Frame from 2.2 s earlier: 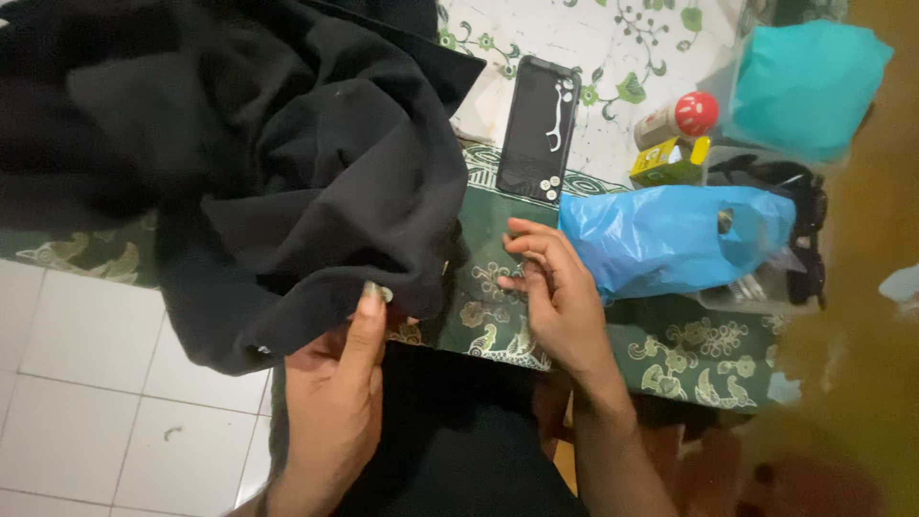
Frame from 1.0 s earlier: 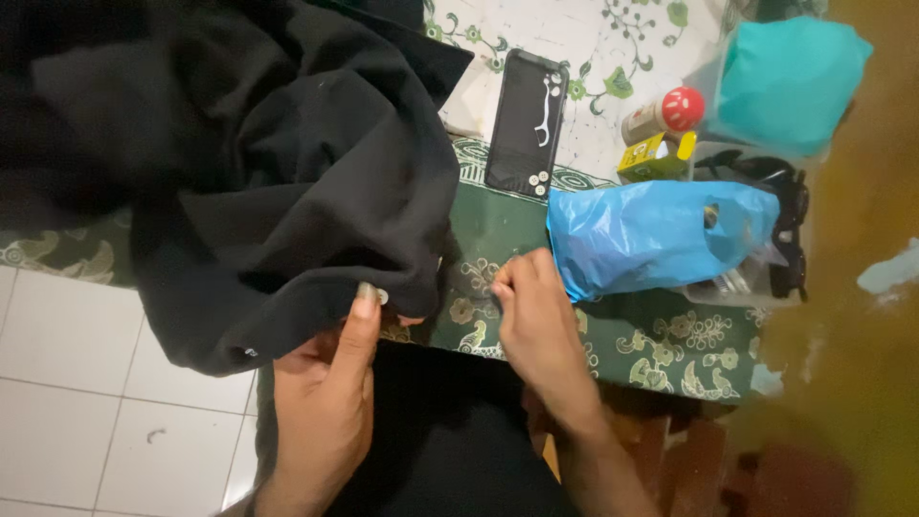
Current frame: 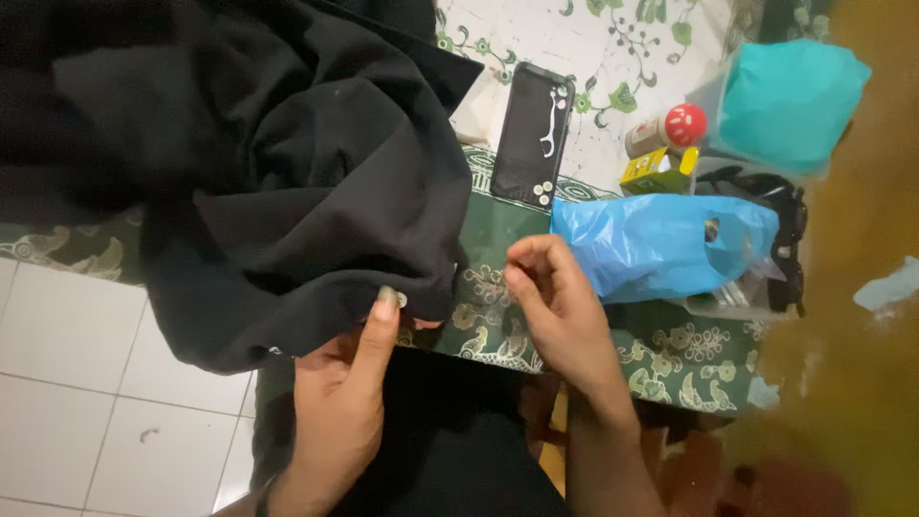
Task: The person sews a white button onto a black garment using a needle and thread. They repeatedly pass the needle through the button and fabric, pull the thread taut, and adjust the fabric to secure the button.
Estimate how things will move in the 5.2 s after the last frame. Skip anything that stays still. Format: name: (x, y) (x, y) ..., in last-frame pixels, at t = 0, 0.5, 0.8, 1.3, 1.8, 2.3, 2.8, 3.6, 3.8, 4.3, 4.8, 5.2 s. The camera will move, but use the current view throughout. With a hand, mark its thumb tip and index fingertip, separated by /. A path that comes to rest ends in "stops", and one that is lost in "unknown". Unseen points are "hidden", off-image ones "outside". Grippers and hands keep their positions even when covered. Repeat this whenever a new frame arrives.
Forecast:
black garment: (287, 175) (282, 173) (267, 170) (262, 175) (254, 173) (258, 173) (265, 178) (265, 182) (266, 183) (256, 183) stops
small white button: (399, 299) (395, 295) (403, 303) (414, 320) (405, 320) (411, 315) hidden hidden hidden hidden hidden hidden
threaded sewing needle: (504, 269) (491, 273) (483, 276) hidden hidden hidden (449, 320) hidden hidden hidden hidden hidden
left hand: (388, 308)/(411, 321) (383, 305)/(414, 321) (389, 307)/(409, 315) (397, 321)/(401, 341) (394, 315)/(396, 321) (400, 314)/(401, 322) (388, 347)/(410, 336) (391, 345)/(383, 309) (386, 340)/(379, 321) (388, 336)/(388, 334) (387, 337)/(384, 329) (391, 337)/(393, 338)
right hand: (508, 274)/(511, 262) (485, 277)/(481, 270) (491, 286)/(491, 283) (413, 336)/(404, 322) (416, 321)/(415, 308) (433, 332)/(439, 330) (467, 318)/(466, 310) (422, 333)/(419, 321) (422, 328)/(424, 319) (414, 341)/(417, 329) (414, 342)/(412, 322) (416, 338)/(416, 328)

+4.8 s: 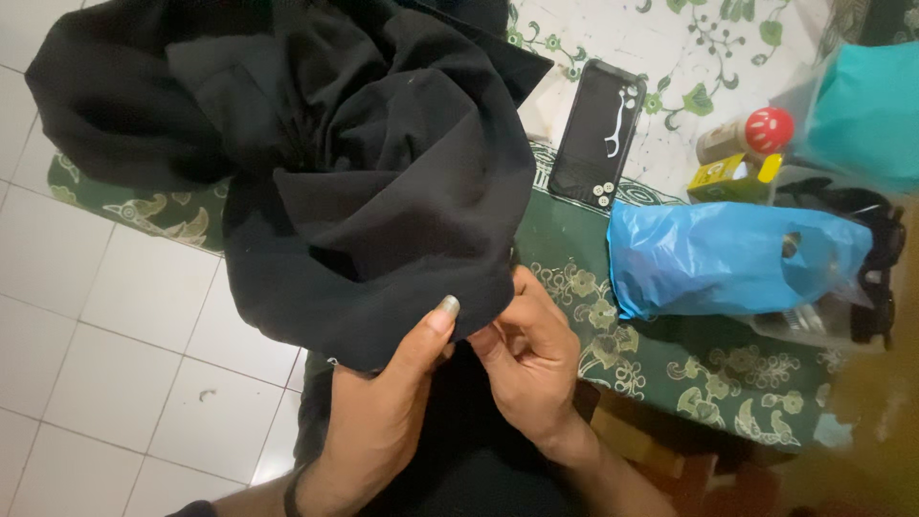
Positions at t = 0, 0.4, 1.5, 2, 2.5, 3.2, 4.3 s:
left hand: (442, 320)/(441, 313) (446, 321)/(448, 323) (487, 389)/(487, 404) (419, 369)/(419, 354) (436, 335)/(421, 317) (459, 328)/(443, 300) (456, 324)/(436, 294)
right hand: (468, 329)/(467, 308) (470, 325)/(470, 315) (497, 330)/(507, 302) (495, 317)/(502, 294) (492, 315)/(499, 301) (480, 309)/(498, 291) (483, 323)/(496, 303)

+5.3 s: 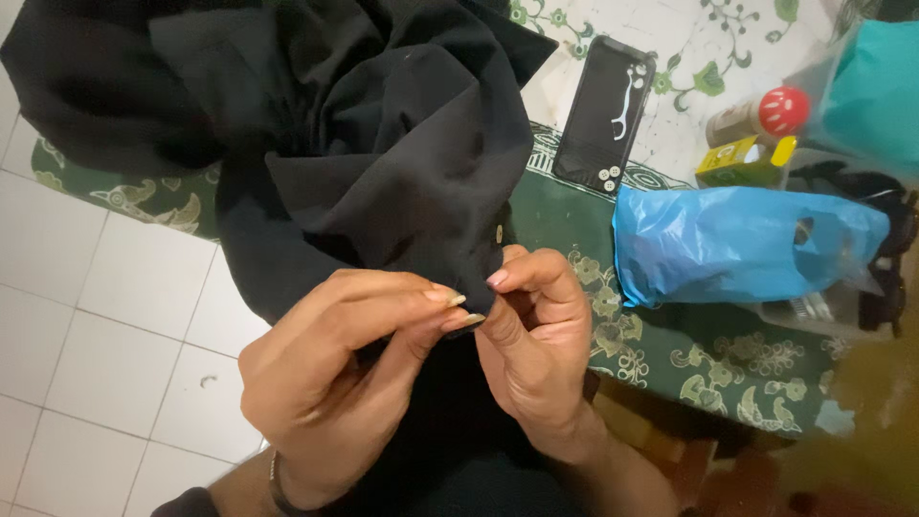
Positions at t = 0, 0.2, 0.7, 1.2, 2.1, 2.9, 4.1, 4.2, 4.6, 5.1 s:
black garment: (330, 149) (331, 149) (329, 150) (328, 150) (332, 150) (336, 152) (303, 142) (297, 140) (305, 141) (313, 142)
small white button: (458, 300) (456, 301) (458, 300) (462, 302) (471, 312) (465, 304) (459, 316) (464, 319) (471, 311) (466, 310)
left hand: (450, 305)/(428, 291) (446, 298)/(423, 276) (453, 302)/(437, 286) (464, 313)/(441, 292) (464, 331)/(449, 293) (458, 317)/(451, 288) (430, 332)/(424, 293) (434, 320)/(440, 301) (460, 307)/(467, 312) (457, 299)/(456, 309)
right hand: (487, 310)/(498, 288) (488, 314)/(498, 292) (484, 311)/(496, 296) (486, 314)/(501, 293) (485, 315)/(499, 298) (492, 336)/(490, 290) (461, 323)/(469, 319) (459, 324)/(474, 325) (469, 351)/(485, 363) (537, 362)/(543, 360)

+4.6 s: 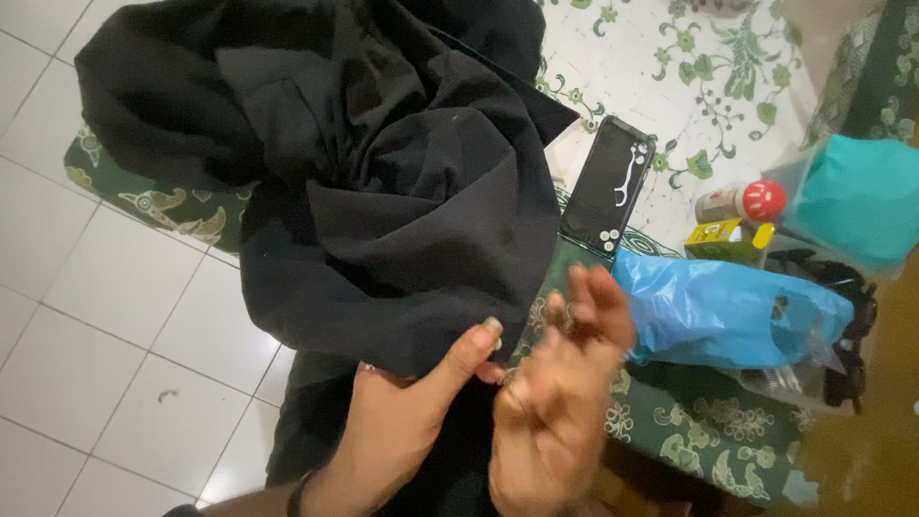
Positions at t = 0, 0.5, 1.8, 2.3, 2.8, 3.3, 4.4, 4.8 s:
small white button: (497, 345) (492, 343) (483, 332) (496, 345) (495, 345) (498, 346) (499, 353) (501, 356)
left hand: (489, 340)/(491, 345) (486, 332)/(482, 341) (480, 326)/(474, 366) (486, 339)/(483, 365) (472, 338)/(483, 364) (489, 349)/(489, 353) (486, 342)/(492, 353) (492, 342)/(495, 358)
right hand: (509, 376)/(519, 389) (550, 397)/(554, 395) (649, 468)/(656, 437) (577, 402)/(593, 354) (642, 404)/(635, 379) (670, 390)/(678, 381) (549, 361)/(566, 364) (552, 361)/(560, 363)

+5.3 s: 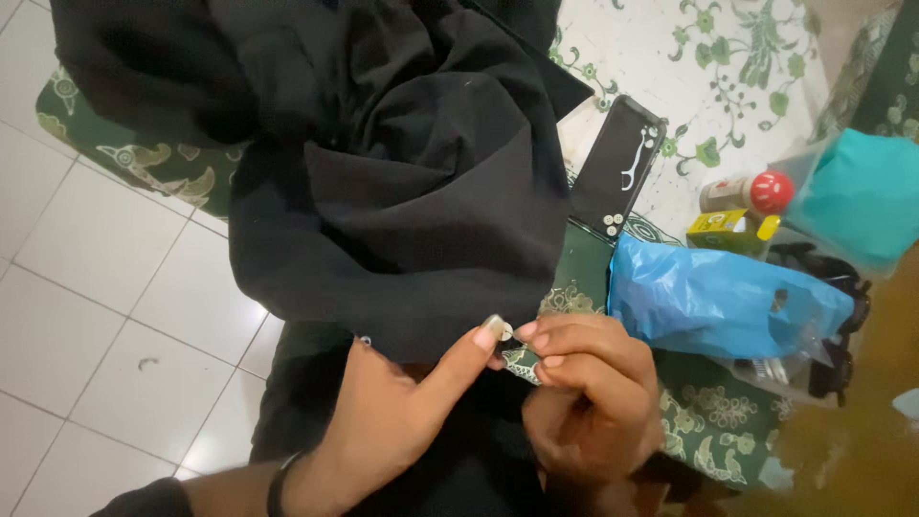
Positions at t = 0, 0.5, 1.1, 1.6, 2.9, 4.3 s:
black garment: (366, 149) (370, 146) (369, 145) (373, 144) (388, 142) (379, 140)
small white button: (504, 330) (503, 325) (501, 327) (500, 328) (489, 307) (497, 317)
left hand: (488, 337)/(496, 342) (496, 360)/(496, 328) (499, 353)/(496, 351) (500, 352)/(501, 339) (468, 323)/(467, 328) (473, 334)/(469, 330)
right hand: (549, 336)/(563, 356) (552, 328)/(560, 345) (537, 318)/(545, 330) (517, 331)/(515, 322) (511, 438)/(510, 415) (477, 318)/(472, 288)

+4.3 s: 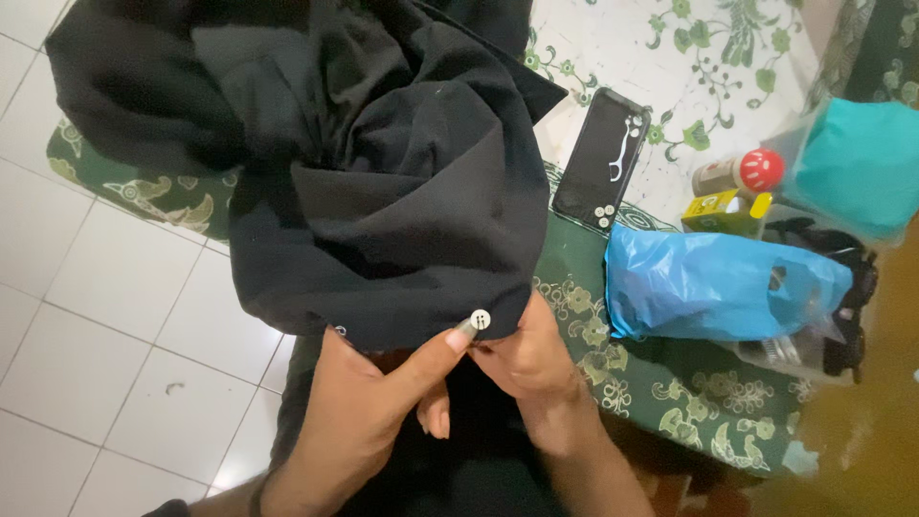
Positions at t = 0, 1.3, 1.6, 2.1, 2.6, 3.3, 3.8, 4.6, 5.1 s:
small white button: (480, 319) (492, 334) (492, 333) (491, 332) (491, 332) (490, 331) (491, 325) (487, 322) (496, 321)
left hand: (457, 337)/(454, 333) (470, 354)/(465, 346) (470, 353)/(468, 346) (468, 351)/(470, 352) (468, 353)/(471, 347) (467, 354)/(469, 352) (469, 355)/(465, 340) (461, 322)/(462, 347) (479, 321)/(476, 332)
right hand: (467, 323)/(461, 293) (522, 294)/(478, 267) (581, 280)/(562, 269) (538, 324)/(516, 316) (488, 329)/(477, 307) (463, 334)/(476, 290) (477, 297)/(480, 258) (508, 358)/(494, 317) (496, 344)/(497, 333)

